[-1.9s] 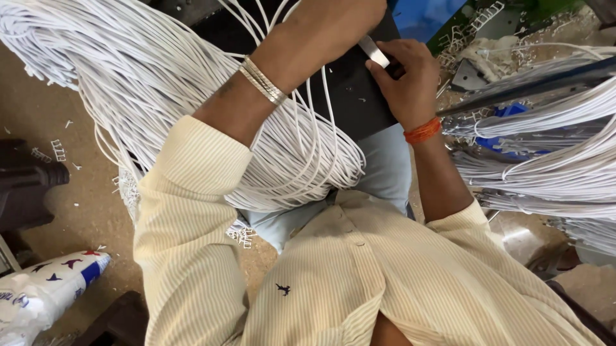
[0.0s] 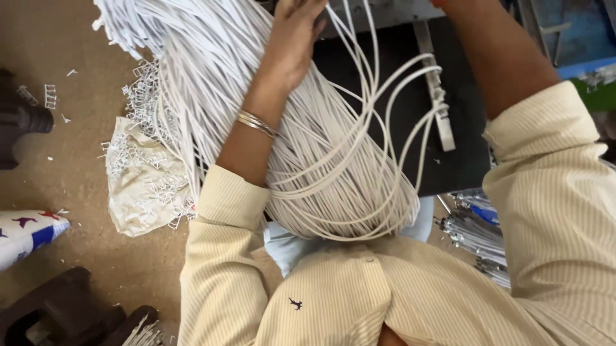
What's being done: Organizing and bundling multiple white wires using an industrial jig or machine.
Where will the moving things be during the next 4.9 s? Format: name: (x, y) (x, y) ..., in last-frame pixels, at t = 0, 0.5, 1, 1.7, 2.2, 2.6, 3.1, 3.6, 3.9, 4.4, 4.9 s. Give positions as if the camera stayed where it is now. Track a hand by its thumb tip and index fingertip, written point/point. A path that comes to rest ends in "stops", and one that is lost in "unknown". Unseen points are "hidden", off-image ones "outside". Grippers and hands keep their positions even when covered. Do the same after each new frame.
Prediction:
bunch of four white wires: (364, 120) (370, 123) (374, 115) (376, 113) (377, 112) (371, 111) stops
left hand: outside outside outside outside outside outside (364, 96)/(392, 70) (286, 257)/(296, 242) (289, 212)/(286, 200) (289, 237)/(295, 231) (340, 70)/(342, 63)

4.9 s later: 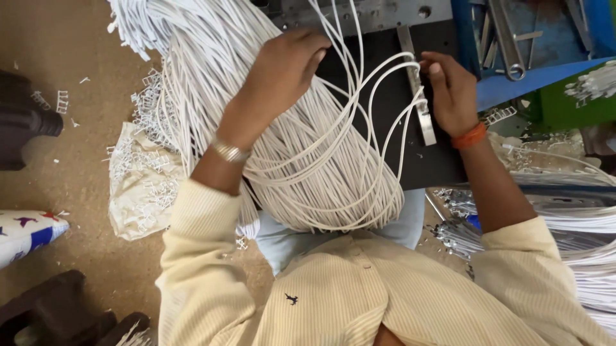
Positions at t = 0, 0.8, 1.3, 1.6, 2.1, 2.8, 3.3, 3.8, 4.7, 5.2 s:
left hand: (323, 57)/(325, 51) (342, 45)/(338, 39) (348, 44)/(321, 58) (340, 25)/(321, 36) (342, 6)/(349, 7) (332, 5)/(343, 10) (328, 6)/(343, 9) (325, 2)/(341, 1) outside/(344, 2) outside/(344, 1)
right hand: (435, 62)/(427, 53) (432, 59)/(427, 53) (430, 60)/(426, 53) (423, 63)/(424, 53) (424, 68)/(424, 36) outside outside outside outside outside

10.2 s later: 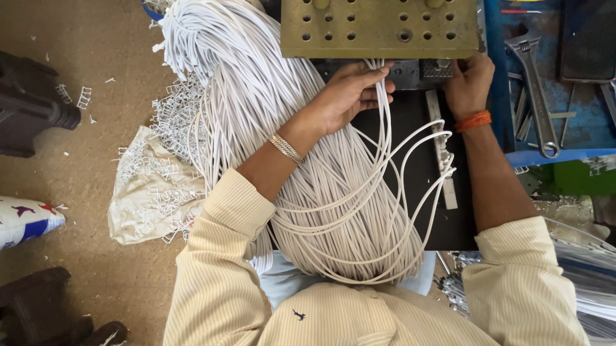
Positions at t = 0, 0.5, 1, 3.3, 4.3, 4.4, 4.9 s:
slotted metal jig bar: hidden hidden hidden (388, 16) (457, 75) (458, 87) (449, 113)
bunch of four white wires: (383, 154) (383, 153) (384, 154) (385, 161) (237, 171) (233, 176) (246, 178)
left hand: (385, 67)/(394, 69) (385, 69)/(394, 70) (387, 67)/(395, 71) (375, 61)/(388, 77) (98, 216)/(123, 218) (113, 234)/(144, 229) (208, 207)/(192, 189)
right hand: (451, 54)/(450, 66) (447, 54)/(445, 63) (452, 61)/(446, 70) (404, 21)/(418, 21) (478, 113)/(485, 114) (481, 125)/(488, 125) (418, 178)/(437, 157)

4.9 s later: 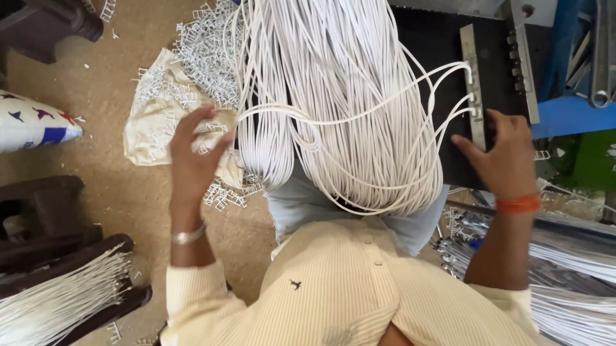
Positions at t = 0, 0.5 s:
bunch of four white wires: (274, 110) (277, 152)
left hand: (231, 136)/(216, 115) (197, 217)/(206, 210)
right hand: (463, 134)/(491, 113) (488, 123)/(498, 116)

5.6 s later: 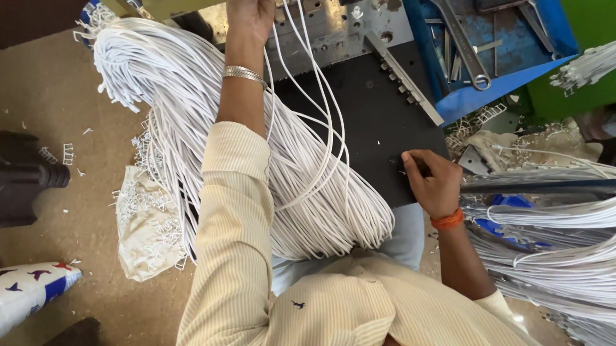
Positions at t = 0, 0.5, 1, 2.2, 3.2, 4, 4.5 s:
slotted metal jig bar: (404, 79) (404, 79) (404, 79) (404, 79) (380, 97) (374, 116) (374, 116)
small bunch of white wires: hidden hidden hidden hidden (258, 233) (278, 270) (326, 224)
right hand: (405, 155)/(409, 152) (406, 156)/(409, 152) (402, 155)/(406, 154) (415, 184)/(401, 157) (410, 134)/(409, 122) (321, 295)/(317, 278) (372, 258)/(371, 258)

